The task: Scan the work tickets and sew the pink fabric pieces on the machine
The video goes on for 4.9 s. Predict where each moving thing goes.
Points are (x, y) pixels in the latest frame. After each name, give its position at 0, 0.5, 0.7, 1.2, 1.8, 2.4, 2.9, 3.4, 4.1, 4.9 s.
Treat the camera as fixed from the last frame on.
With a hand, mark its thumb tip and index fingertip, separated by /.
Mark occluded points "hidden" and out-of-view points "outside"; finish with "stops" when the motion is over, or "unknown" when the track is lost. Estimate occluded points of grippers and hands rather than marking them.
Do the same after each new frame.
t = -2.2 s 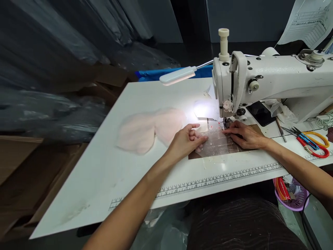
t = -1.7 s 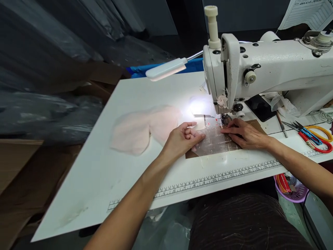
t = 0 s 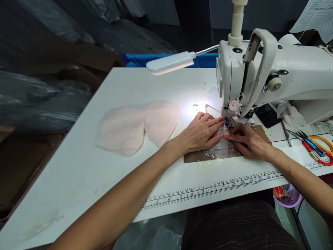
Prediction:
sheer pale pink fabric piece: (220, 140) (220, 140) (220, 140) (221, 139) (219, 138) (218, 137) (218, 133) (218, 127) (217, 126) (215, 119)
left hand: (223, 135)/(225, 123) (223, 135)/(225, 125) (224, 135)/(225, 124) (224, 135)/(226, 124) (225, 139)/(223, 136) (224, 141)/(223, 130) (225, 134)/(222, 124) (224, 131)/(222, 127) (224, 143)/(224, 142) (222, 143)/(224, 136)
right hand: (234, 143)/(223, 139) (233, 142)/(224, 138) (233, 143)/(223, 139) (234, 142)/(225, 138) (235, 142)/(225, 138) (234, 141)/(224, 137) (233, 138)/(222, 132) (236, 137)/(225, 132) (237, 138)/(225, 137) (233, 136)/(222, 132)

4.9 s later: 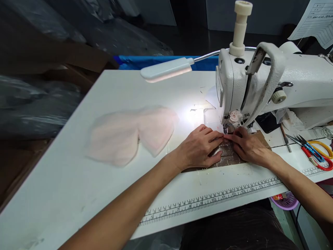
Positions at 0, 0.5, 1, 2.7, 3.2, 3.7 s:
white gooseneck LED lamp: (166, 69) (166, 69) (166, 69) (167, 53) (166, 60) (166, 60)
left hand: (222, 150)/(223, 142) (223, 148)/(224, 135) (222, 145)/(222, 132) (164, 59)/(152, 53) (156, 97)/(131, 61) (216, 117)/(216, 114)
right hand: (233, 143)/(221, 138) (236, 141)/(228, 139) (237, 132)/(235, 138) unknown

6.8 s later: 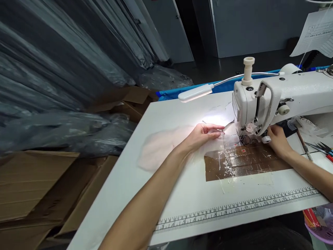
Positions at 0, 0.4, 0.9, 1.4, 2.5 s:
sheer pale pink fabric piece: (227, 137) (217, 152) (215, 153) stops
left hand: (223, 133)/(225, 128) (221, 138)/(215, 136) (220, 140)/(214, 138) (219, 139)/(212, 137) (223, 142)/(216, 140)

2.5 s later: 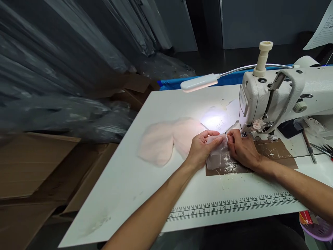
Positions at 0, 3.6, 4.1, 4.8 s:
sheer pale pink fabric piece: (217, 151) (223, 132) (223, 132) (229, 132)
left hand: (226, 139)/(218, 135) (221, 129)/(221, 125) (217, 131)/(218, 123) (225, 128)/(228, 111)

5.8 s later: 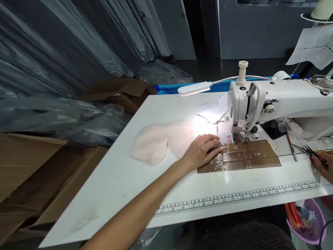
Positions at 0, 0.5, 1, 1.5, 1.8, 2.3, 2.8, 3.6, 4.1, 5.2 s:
sheer pale pink fabric piece: (223, 139) (222, 142) (222, 145) (221, 162) stops
blue thread snips: (312, 154) (244, 147) (236, 143) (232, 152) (231, 153) (274, 147) (278, 144) stops
white fabric scrap: (214, 112) (214, 112) (214, 112) (214, 112) (214, 112) (219, 135) (217, 138) (218, 137) (219, 134) (216, 123)
left hand: (221, 149)/(221, 145) (219, 151)/(221, 154) (220, 153)/(221, 156) (243, 203)/(245, 197) (243, 200)/(243, 197) (219, 144)/(225, 136) (229, 138)/(227, 137) (226, 134)/(224, 139) (226, 132)/(224, 137) (223, 127)/(226, 124)
right hand: (314, 155)/(316, 160) (247, 151)/(244, 146) (239, 145)/(236, 139) (235, 147)/(245, 159) (233, 151)/(244, 160) (265, 146)/(267, 141) (230, 164)/(225, 155) (232, 161)/(229, 150) (235, 158)/(229, 149) (247, 143)/(241, 144)

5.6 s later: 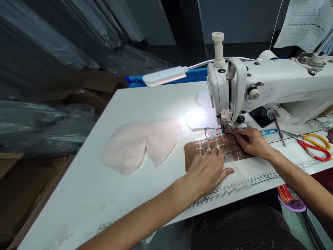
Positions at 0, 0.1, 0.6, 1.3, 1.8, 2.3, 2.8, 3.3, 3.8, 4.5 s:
sheer pale pink fabric piece: (217, 156) (219, 153) (222, 154) (218, 149) (218, 150) (218, 150) (216, 150) (214, 153) (214, 153) (214, 158)
left hand: (230, 163)/(219, 155) (226, 160)/(218, 148) (228, 153)/(226, 145) (217, 144)/(216, 140) (218, 144)/(216, 140) (217, 144)/(216, 140) (219, 144)/(218, 138) (219, 142)/(218, 135) (218, 144)/(218, 136) (221, 146)/(224, 147)
right hand: (236, 135)/(230, 135) (236, 136)/(230, 136) (232, 141)/(226, 141) (224, 141)/(224, 142) (225, 141)/(228, 142) (223, 141)/(226, 143) (229, 133)/(234, 137) (225, 144)/(225, 143) (225, 145)/(228, 144) (227, 145)/(229, 146)

